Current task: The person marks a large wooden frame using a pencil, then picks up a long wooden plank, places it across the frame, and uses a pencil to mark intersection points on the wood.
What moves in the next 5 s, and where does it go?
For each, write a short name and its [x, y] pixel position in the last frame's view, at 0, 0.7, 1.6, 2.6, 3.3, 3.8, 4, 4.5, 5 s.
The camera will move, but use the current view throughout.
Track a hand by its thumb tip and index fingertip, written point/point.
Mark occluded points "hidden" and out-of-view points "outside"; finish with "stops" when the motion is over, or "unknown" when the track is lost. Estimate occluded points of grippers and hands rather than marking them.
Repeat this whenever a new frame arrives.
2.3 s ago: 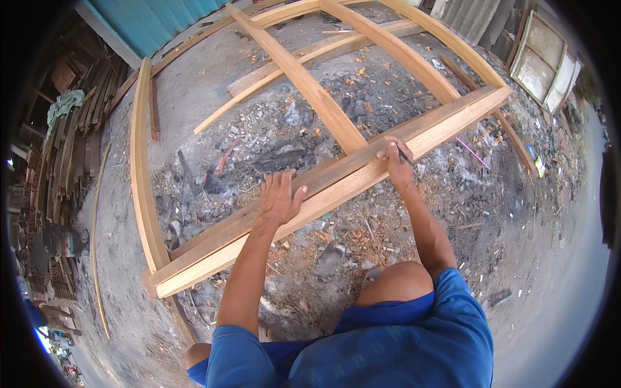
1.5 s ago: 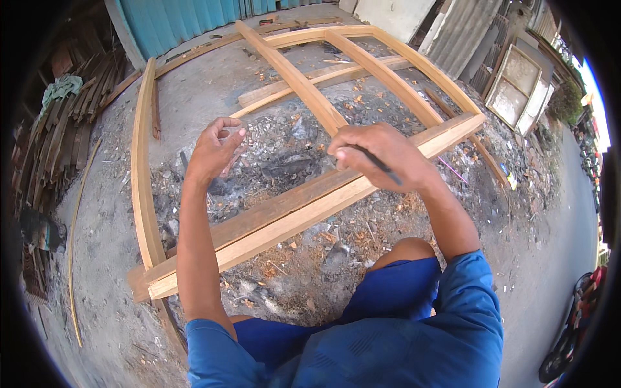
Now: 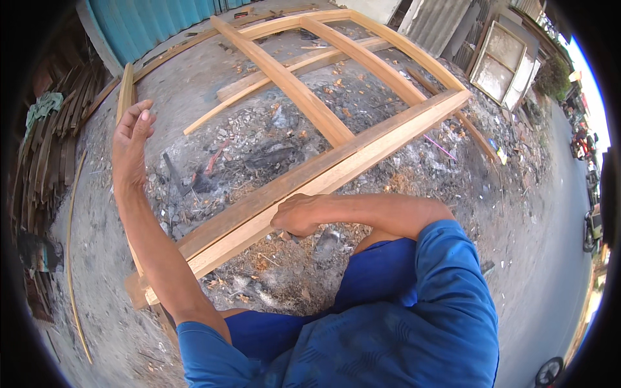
dark pencil: [294, 238] [308, 209] [318, 181] [301, 194] [299, 194] [262, 149] [314, 160] [316, 179] [312, 176]
long thin brown wooden plank: [306, 174] [237, 209] [240, 211] [268, 193] [273, 190] [233, 161] [255, 155] [241, 159] [231, 149]
left hand: [146, 109]/[150, 103] [104, 186]/[102, 181] [151, 275]/[154, 281] [143, 280]/[147, 284] [147, 281]/[150, 284] [147, 267]/[131, 265] [156, 263]/[133, 254] [145, 255]/[125, 249] [156, 264]/[135, 267]
right hand: [296, 230]/[295, 226] [296, 214]/[284, 201] [313, 190]/[303, 166] [296, 194]/[291, 179] [297, 191]/[291, 178] [277, 146]/[273, 132] [309, 156]/[306, 139] [305, 180]/[305, 169] [302, 178]/[299, 168]

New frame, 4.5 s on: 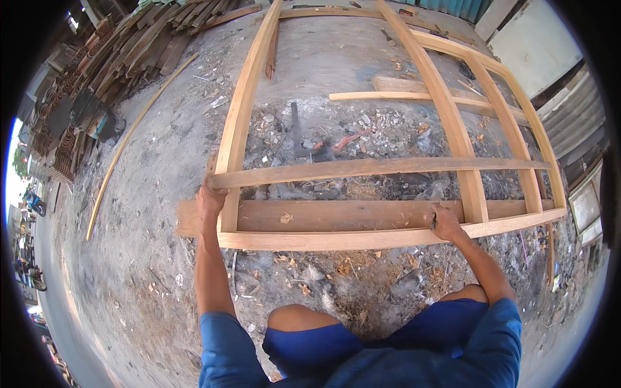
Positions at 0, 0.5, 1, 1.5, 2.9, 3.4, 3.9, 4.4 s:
dark pencil: [434, 221] [434, 217] [323, 232] [319, 239] [317, 235] [312, 232] [304, 230] [300, 229]
long thin brown wooden plank: [393, 166] [436, 150] stops
left hand: [221, 191]/[202, 172] [230, 207]/[203, 196] [225, 208]/[215, 213] [219, 212]/[216, 217] [217, 216]/[218, 217] [218, 214]/[213, 215] [214, 212]/[210, 211] [214, 210]/[211, 213]
right hand: [425, 217]/[429, 206] [424, 213]/[426, 203] [310, 227]/[318, 217] [309, 228]/[317, 226] [313, 225]/[321, 220] [312, 224]/[320, 222] [304, 222]/[313, 218] [303, 221]/[311, 218]

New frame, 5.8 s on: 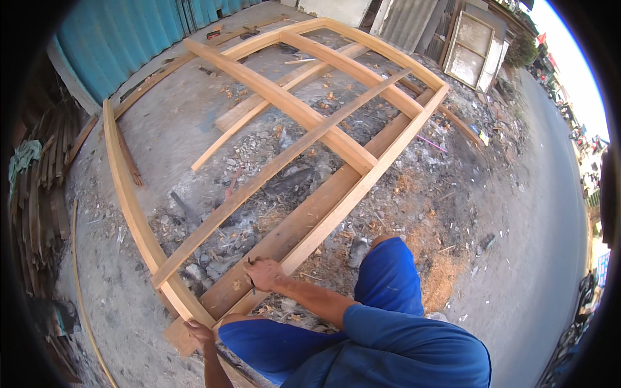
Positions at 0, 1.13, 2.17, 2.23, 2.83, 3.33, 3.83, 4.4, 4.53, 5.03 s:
dark pencil: [252, 283] [249, 285] [230, 306] [254, 281] [257, 280] [258, 279] [258, 275] [274, 258] [286, 256] [282, 260]
left hand: [187, 319]/[184, 321] [187, 320]/[183, 322] [175, 342]/[172, 341] [191, 323]/[190, 325] [193, 318]/[194, 321] [192, 318]/[194, 321] [188, 316]/[189, 318] [183, 322]/[178, 322] [190, 313]/[179, 314] [228, 226]/[211, 210]
right hand: [247, 277]/[248, 267] [245, 277]/[247, 269] [234, 284]/[237, 277] [249, 276]/[252, 268] [252, 274]/[254, 267] [251, 273]/[253, 267] [249, 269]/[252, 263] [275, 252]/[278, 244] [281, 250]/[284, 243] [281, 252]/[281, 242]

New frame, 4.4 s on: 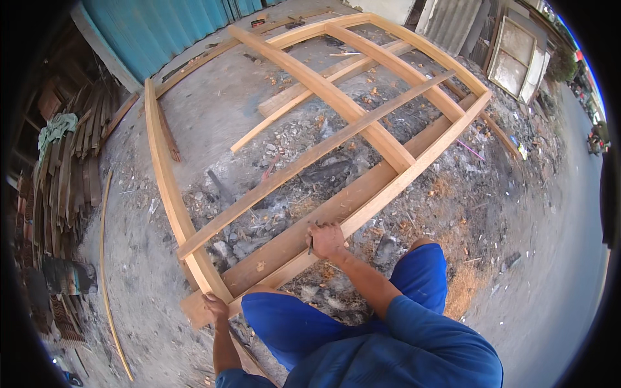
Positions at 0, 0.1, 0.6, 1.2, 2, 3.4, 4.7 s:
dark pencil: [310, 243] [322, 243] [318, 247] [318, 243] [322, 240] hidden [324, 236]
long thin brown wooden plank: [335, 140] [335, 140] [346, 137] [304, 174] [204, 222] [216, 231] [216, 231]
left hand: [211, 292]/[206, 292] [220, 285]/[209, 285] [271, 207]/[256, 191] [243, 255]/[234, 245] [207, 306]/[190, 303] [254, 275]/[247, 271] [235, 270]/[232, 253]
right hand: [312, 237]/[316, 230] [318, 236]/[322, 231] [318, 239]/[320, 229] [319, 236]/[322, 231] [320, 235]/[322, 230] [327, 223]/[325, 216] [322, 233]/[322, 225]

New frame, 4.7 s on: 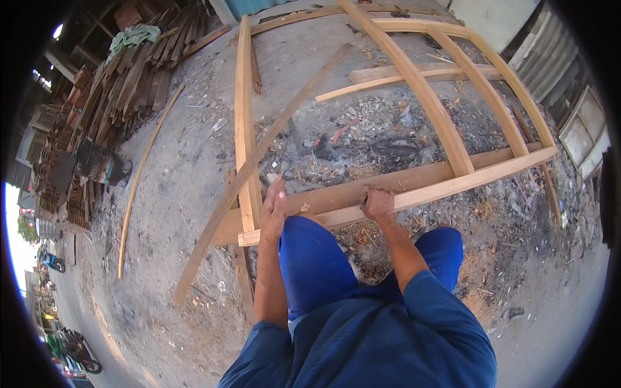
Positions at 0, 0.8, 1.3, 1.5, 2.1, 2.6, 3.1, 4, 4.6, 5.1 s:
dark pencil: [365, 202] [365, 217] hidden hidden hidden hidden hidden hidden hidden hidden
left hand: [277, 196]/[278, 181] [288, 232]/[284, 228] [320, 330]/[319, 322] [315, 342]/[303, 322] [282, 286]/[275, 286] [345, 246]/[342, 251] [378, 214]/[367, 219] [373, 81]/[370, 88] [379, 52]/[375, 56] [403, 17]/[401, 22]
right hand: [364, 198]/[367, 191] [365, 206]/[368, 203] [400, 333]/[406, 328] [403, 356]/[406, 348] [486, 313]/[480, 319] [510, 291]/[506, 297] [538, 242]/[534, 250] [521, 95]/[518, 103] [500, 94]/[501, 98] [501, 66]/[502, 70]

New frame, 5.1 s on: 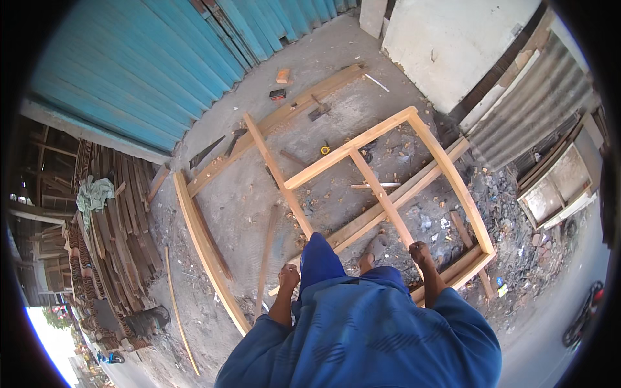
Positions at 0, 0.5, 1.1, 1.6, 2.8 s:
left hand: [295, 268]/[295, 269] [286, 240]/[281, 238] [313, 178]/[309, 175] [330, 155]/[320, 148] [301, 167]/[295, 161]
right hand: [410, 246]/[410, 248] [388, 266]/[390, 269] [350, 266]/[348, 268] [388, 217]/[390, 218] [391, 216]/[391, 217]

